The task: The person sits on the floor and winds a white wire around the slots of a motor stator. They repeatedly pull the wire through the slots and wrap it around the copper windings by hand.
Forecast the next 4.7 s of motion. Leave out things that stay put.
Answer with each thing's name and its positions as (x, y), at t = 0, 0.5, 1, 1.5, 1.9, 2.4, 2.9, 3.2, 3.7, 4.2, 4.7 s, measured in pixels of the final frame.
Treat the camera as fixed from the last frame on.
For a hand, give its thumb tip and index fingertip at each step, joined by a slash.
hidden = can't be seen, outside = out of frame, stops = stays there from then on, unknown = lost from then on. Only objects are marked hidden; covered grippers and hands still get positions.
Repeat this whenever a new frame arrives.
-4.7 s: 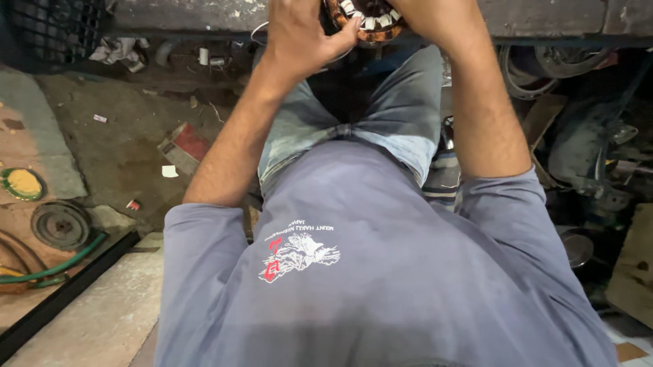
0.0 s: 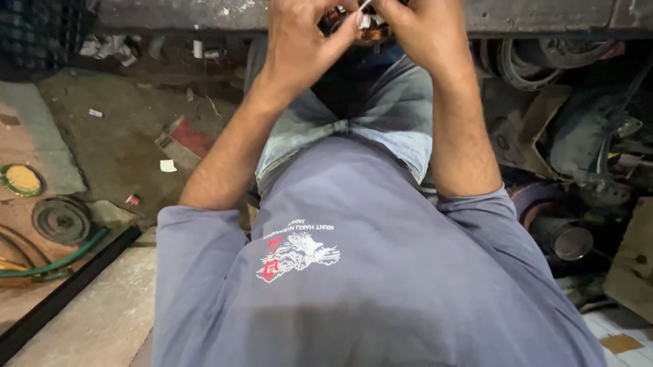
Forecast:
white wire: (363, 5) (365, 10) (364, 5) outside outside outside (398, 6) (389, 4) (388, 1) (385, 2) outside
copper-wound motor stator: (365, 18) (361, 18) (363, 14) (365, 7) outside outside outside outside (364, 0) (368, 5) (370, 2)
left hand: (361, 21)/(351, 15) (361, 47)/(359, 33) (349, 40)/(348, 27) (347, 37)/(350, 24) (348, 38)/(353, 26) (350, 37)/(351, 26) (350, 37)/(352, 27) (350, 37)/(351, 27) (351, 39)/(351, 27) (351, 38)/(353, 26) (368, 39)/(367, 20)

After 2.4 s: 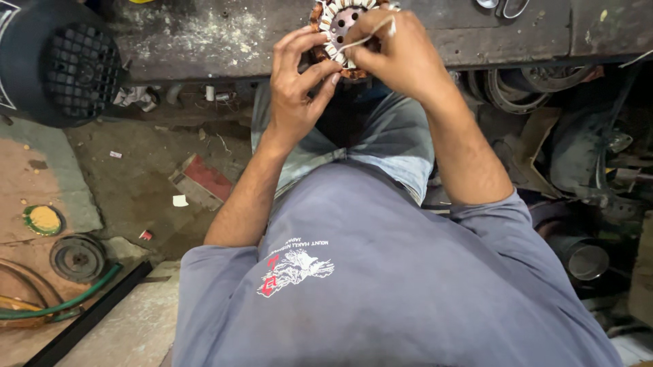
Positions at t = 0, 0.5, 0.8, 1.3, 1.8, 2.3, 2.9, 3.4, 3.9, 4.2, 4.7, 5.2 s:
white wire: (367, 37) (375, 47) (367, 46) (367, 43) (364, 44) (359, 42) (378, 42) (371, 40) (367, 37) (357, 40) (343, 42) (345, 44)
copper-wound motor stator: (352, 31) (351, 34) (348, 40) (346, 44) (350, 48) (351, 45) (348, 33) (348, 34) (350, 35) (345, 35) (349, 47) (350, 50)
left hand: (336, 75)/(336, 66) (336, 74)/(337, 66) (336, 75)/(336, 67) (337, 76)/(336, 66) (337, 76)/(338, 66) (352, 75)/(350, 60) (351, 75)/(347, 64) (352, 77)/(347, 67) (354, 81)/(351, 69) (352, 79)/(350, 66) (336, 75)/(333, 65) (339, 77)/(335, 70)
right hand: (354, 50)/(352, 40) (366, 52)/(368, 47) (354, 52)/(360, 49) (352, 51)/(356, 47) (357, 51)/(355, 44) (357, 48)/(353, 41) (363, 48)/(355, 32) (365, 54)/(356, 47) (368, 52)/(365, 45) (358, 53)/(353, 48) (350, 37)/(355, 33) (354, 27)/(362, 26)

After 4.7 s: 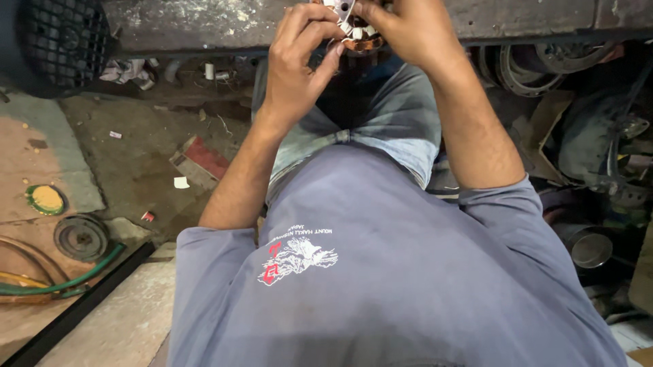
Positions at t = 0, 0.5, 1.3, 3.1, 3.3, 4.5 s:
white wire: (349, 12) (350, 14) hidden (356, 13) (369, 14) (379, 10)
copper-wound motor stator: (355, 16) (354, 19) (346, 18) (351, 21) (353, 14) outside
left hand: (340, 48)/(337, 36) (344, 51)/(339, 42) (340, 50)/(336, 40) (343, 49)/(339, 39) (345, 50)/(341, 37) (358, 48)/(358, 36)

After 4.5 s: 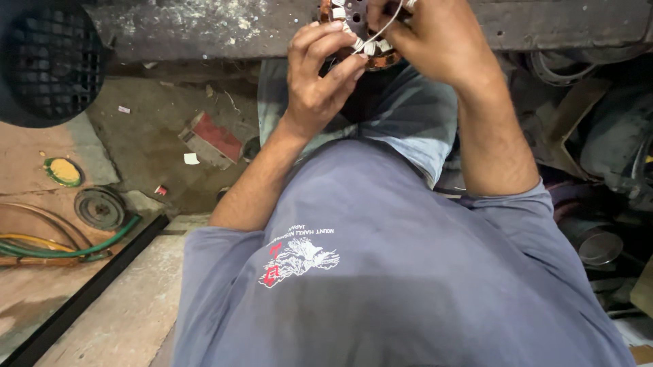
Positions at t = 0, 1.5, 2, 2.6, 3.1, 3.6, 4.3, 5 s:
white wire: (386, 25) (366, 35) (366, 32) (365, 27) (432, 95) (421, 94) (430, 72) (380, 59)
copper-wound motor stator: (360, 22) (370, 65) (359, 63) stops
left hand: (362, 66)/(362, 56) (350, 53)/(344, 54) unknown
right hand: (386, 23)/(381, 21) (371, 34)/(373, 29) unknown

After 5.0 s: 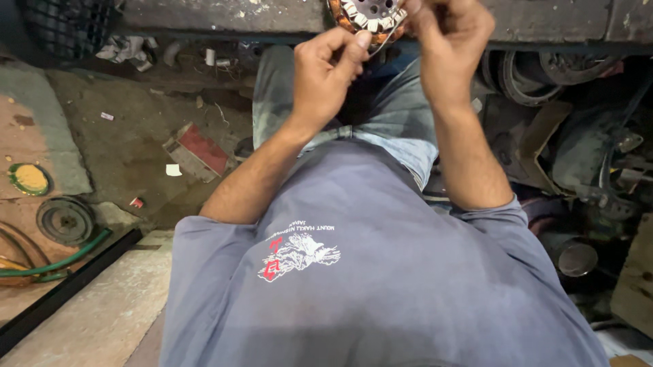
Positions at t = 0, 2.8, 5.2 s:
white wire: (386, 41) (358, 45) (380, 37)
copper-wound motor stator: (369, 12) (372, 16) (381, 30)
left hand: (365, 35)/(363, 58) (326, 10)/(324, 23) (373, 40)/(369, 22)
right hand: (417, 4)/(415, 9) (379, 9)/(379, 4) unknown

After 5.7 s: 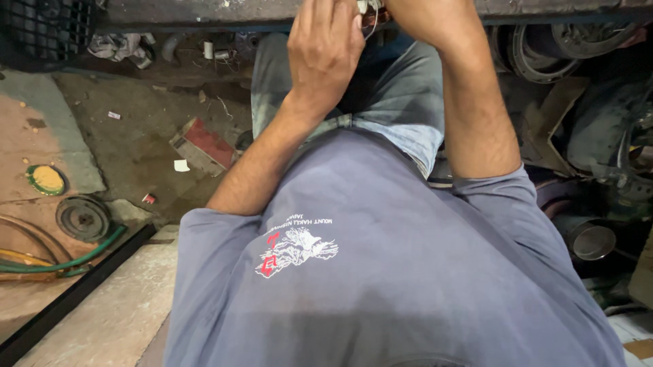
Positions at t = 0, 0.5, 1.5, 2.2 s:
white wire: (374, 16) (352, 41) (318, 76) (314, 55)
copper-wound motor stator: (370, 10) outside stops
left hand: (357, 19)/(351, 4) (347, 26)/(342, 18) (354, 69)/(354, 64) (323, 64)/(324, 66)

